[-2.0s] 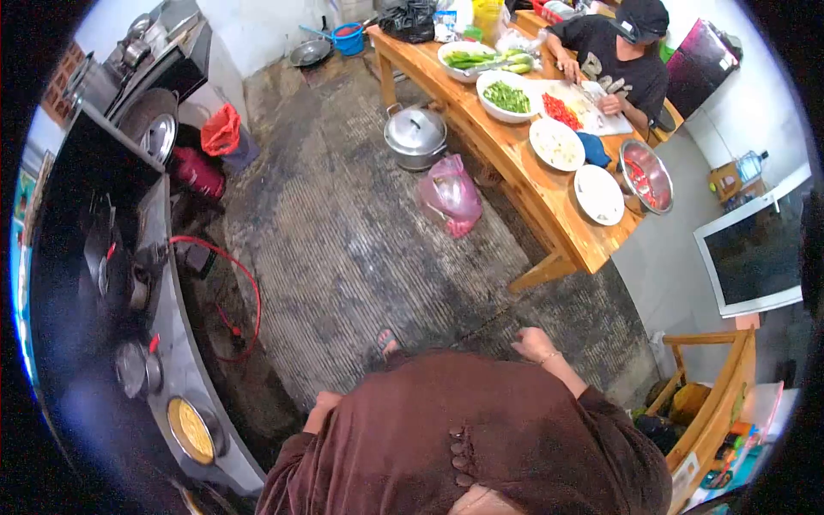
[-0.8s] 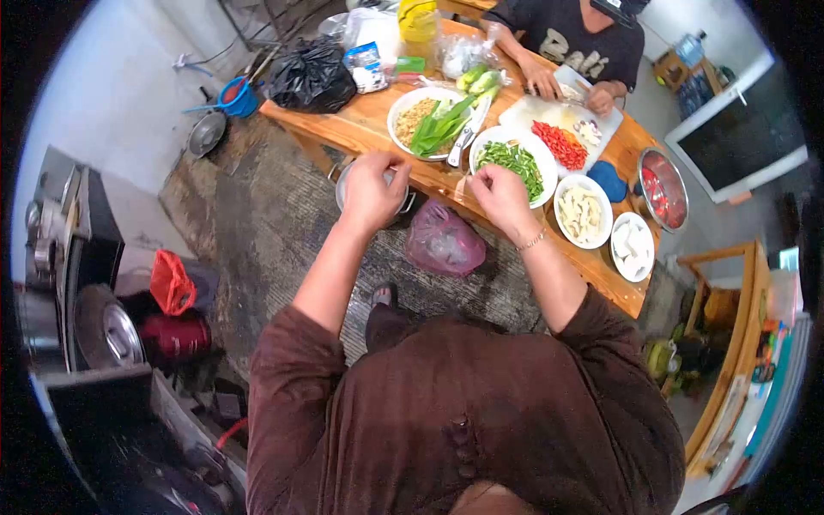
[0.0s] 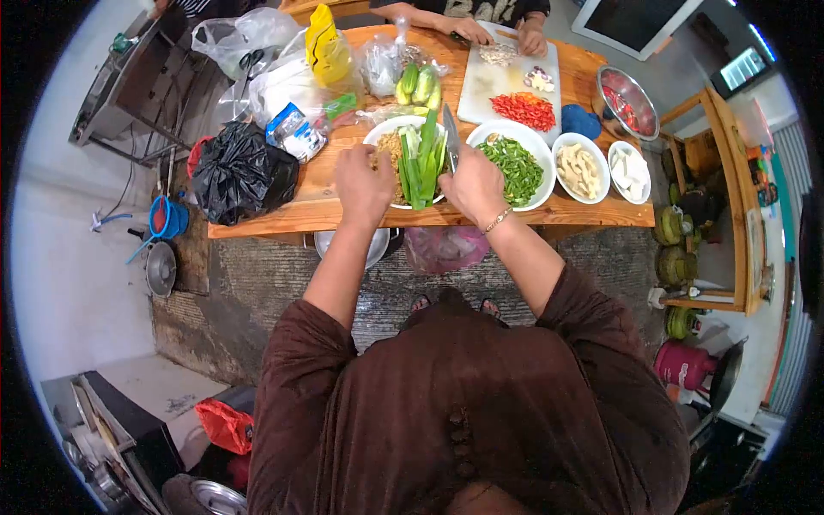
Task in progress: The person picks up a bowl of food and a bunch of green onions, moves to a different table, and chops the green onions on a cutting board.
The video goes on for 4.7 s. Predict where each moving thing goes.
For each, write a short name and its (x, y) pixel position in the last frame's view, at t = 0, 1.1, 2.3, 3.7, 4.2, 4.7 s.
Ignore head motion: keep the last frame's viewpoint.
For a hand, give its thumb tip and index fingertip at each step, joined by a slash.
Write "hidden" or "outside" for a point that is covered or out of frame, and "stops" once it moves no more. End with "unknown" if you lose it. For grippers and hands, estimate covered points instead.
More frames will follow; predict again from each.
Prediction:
white bowl of crumbled food: (403, 161) (403, 161) (417, 164) (581, 268) (647, 308) (689, 331)
bunch of green onions: (421, 161) (407, 141) (393, 140) (602, 281) (667, 335) (713, 327)
kitchen knife: (452, 142) (455, 178) (463, 161) (623, 262) (674, 305) (698, 336)
left hand: (390, 155)/(368, 154) (408, 166)/(396, 149) (394, 163)/(395, 148) (582, 306)/(590, 282) (646, 345)/(661, 333) (700, 331)/(711, 324)
right hand: (451, 171)/(461, 160) (444, 195)/(448, 206) (437, 185)/(437, 179) (600, 291)/(597, 282) (652, 326)/(648, 320) (684, 343)/(682, 339)

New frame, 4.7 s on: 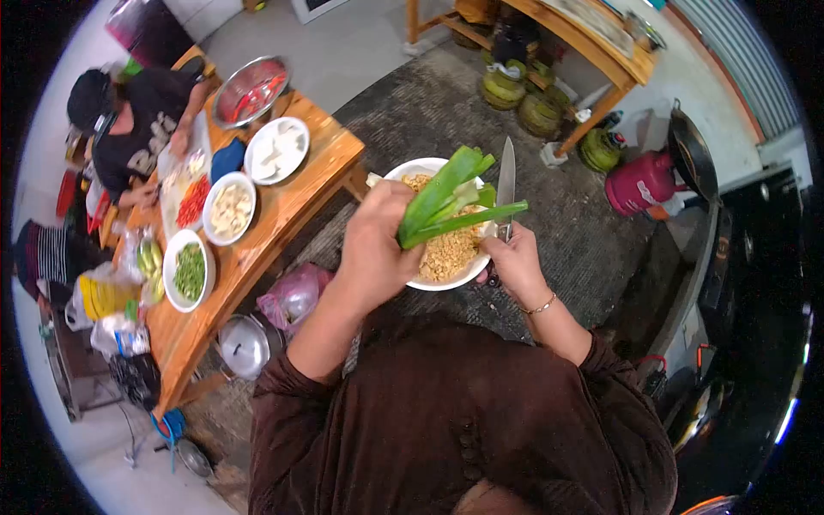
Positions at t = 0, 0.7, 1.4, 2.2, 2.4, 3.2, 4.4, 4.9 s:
white bowl of crumbled food: (442, 232) (522, 98) (561, 21) outside stops
bunch of green onions: (444, 202) (524, 82) outside outside outside (555, 1) (585, 21) (586, 20)
kitchen knife: (505, 203) (574, 120) (592, 33) outside outside (635, 43) (627, 39) (613, 36)
left hand: (417, 235)/(422, 208) (506, 56)/(516, 47) outside outside outside (570, 0)/outside (586, 11)/(592, 4) (584, 8)/(586, 7)
right hand: (481, 237)/(477, 233) (551, 126)/(548, 125) (579, 36)/(576, 39) outside outside (630, 45)/(636, 48) (620, 39)/(627, 43) (609, 37)/(615, 41)

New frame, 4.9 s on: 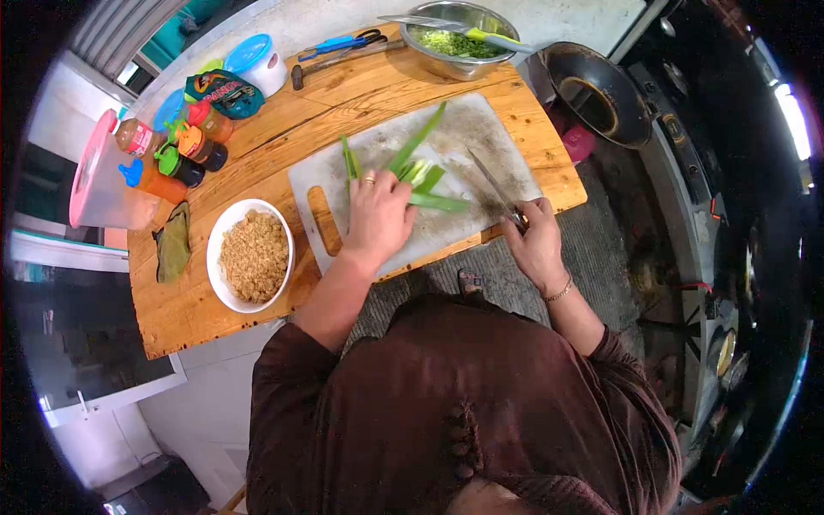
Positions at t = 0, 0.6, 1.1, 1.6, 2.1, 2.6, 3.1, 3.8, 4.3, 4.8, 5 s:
bunch of green onions: (402, 174) (393, 187) (371, 171) (377, 191) stops
kitchen knife: (500, 193) (493, 142) (523, 128) (504, 130) (481, 183) (464, 184) (486, 202) (559, 208) (526, 198) (502, 204) (516, 196)
single green onion leaf: (435, 202) (459, 172) (474, 178) (471, 159) (466, 163) (459, 159) (471, 153) (478, 147) (473, 182) hidden hidden
left hand: (406, 203)/(404, 195) (447, 191)/(447, 167) (394, 175)/(384, 146) (453, 184)/(447, 172) (452, 186)/(447, 174) (446, 185)/(447, 181) (423, 185)/(428, 180) (470, 164)/(465, 159) (474, 193)/(473, 179) stops
right hand: (507, 221)/(516, 208) (467, 156)/(471, 175) (509, 148)/(504, 160) (500, 147)/(505, 155) (508, 213)/(496, 183) (496, 218)/(483, 184) (502, 221)/(496, 196) (574, 212)/(562, 219) (548, 227)/(541, 205) (528, 243)/(518, 205) (531, 235)/(528, 197)

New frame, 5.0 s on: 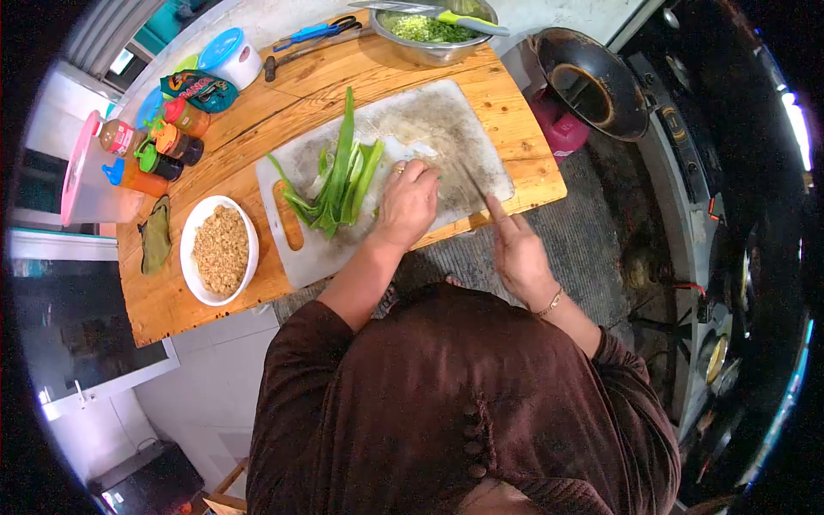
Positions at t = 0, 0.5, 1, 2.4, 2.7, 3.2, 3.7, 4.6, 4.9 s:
kitchen knife: (480, 191) (470, 202) (452, 198) (450, 205) (449, 205) (441, 196) (451, 214) (446, 202) (441, 206)
left hand: (435, 185)/(439, 173) (429, 187)/(434, 185) (433, 185)/(434, 182) (428, 190)/(430, 184) (428, 190)/(430, 184) (426, 191)/(430, 184) (424, 190)/(426, 186) stops
right hand: (496, 233)/(493, 193) (487, 250)/(486, 210) (473, 244)/(465, 209) (470, 246)/(464, 214) (469, 248)/(462, 213) (461, 239)/(455, 207) (468, 259)/(465, 223) (464, 237)/(458, 207) (465, 253)/(457, 214)

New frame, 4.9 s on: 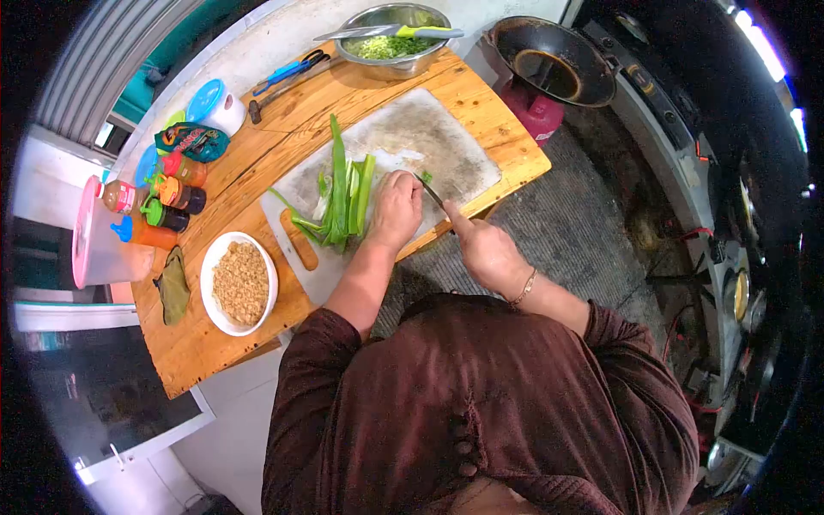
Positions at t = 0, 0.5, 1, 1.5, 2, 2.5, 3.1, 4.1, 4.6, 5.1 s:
kitchen knife: (436, 200) (437, 196) (434, 195) (435, 195) (436, 189) (441, 182) (424, 181) (428, 181) (422, 187) (428, 190)
right hand: (468, 238)/(453, 204) (471, 235)/(453, 198) (471, 234)/(452, 199) (470, 230)/(449, 195) (474, 224)/(452, 190) (476, 215)/(454, 183) (459, 213)/(436, 181) (461, 213)/(440, 177) (460, 223)/(436, 188) (464, 225)/(443, 190)

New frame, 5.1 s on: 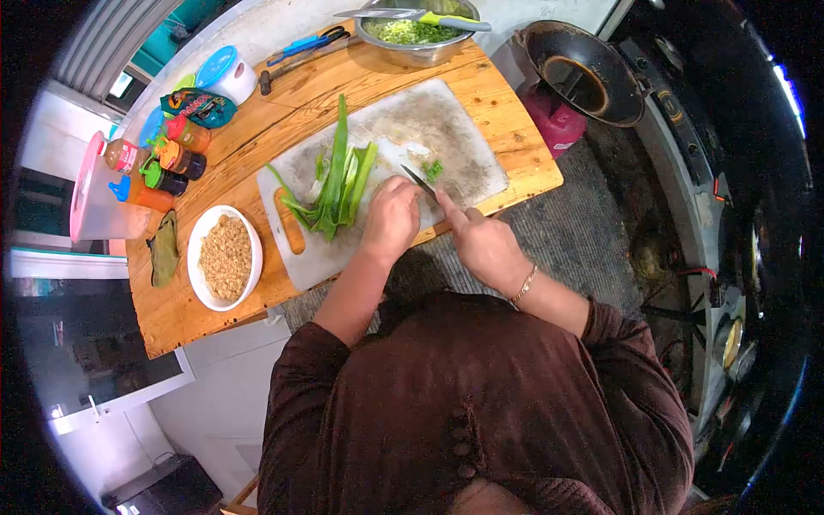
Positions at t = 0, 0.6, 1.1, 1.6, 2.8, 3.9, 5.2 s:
right hand: (460, 232)/(443, 192) (450, 221)/(432, 180) (464, 233)/(446, 191) (453, 218)/(434, 179) (454, 223)/(436, 183) (457, 216)/(440, 175) (450, 218)/(432, 180)

